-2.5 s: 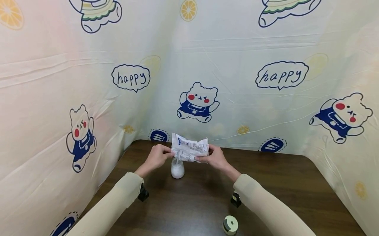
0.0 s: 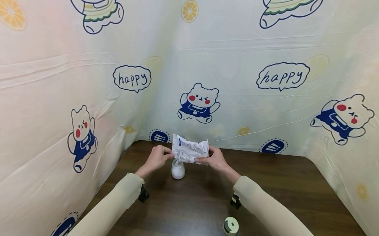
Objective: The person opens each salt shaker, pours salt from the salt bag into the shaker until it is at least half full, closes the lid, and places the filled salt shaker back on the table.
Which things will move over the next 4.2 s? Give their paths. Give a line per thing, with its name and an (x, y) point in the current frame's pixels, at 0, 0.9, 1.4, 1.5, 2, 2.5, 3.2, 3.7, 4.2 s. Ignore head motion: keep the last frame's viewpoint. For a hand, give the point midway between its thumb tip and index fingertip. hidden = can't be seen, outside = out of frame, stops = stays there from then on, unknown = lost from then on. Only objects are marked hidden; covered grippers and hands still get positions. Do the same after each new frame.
white salt bag with blue print: (190, 150) (192, 151) (193, 153) (193, 153) (193, 154) (194, 155) (196, 156) (197, 157) (198, 158)
left hand: (168, 156) (170, 154) (170, 153) (170, 153) (171, 151) (172, 150) (174, 149) (176, 148) (178, 147)
right hand: (192, 155) (192, 159) (192, 161) (192, 161) (192, 163) (193, 165) (192, 168) (194, 169) (196, 170)

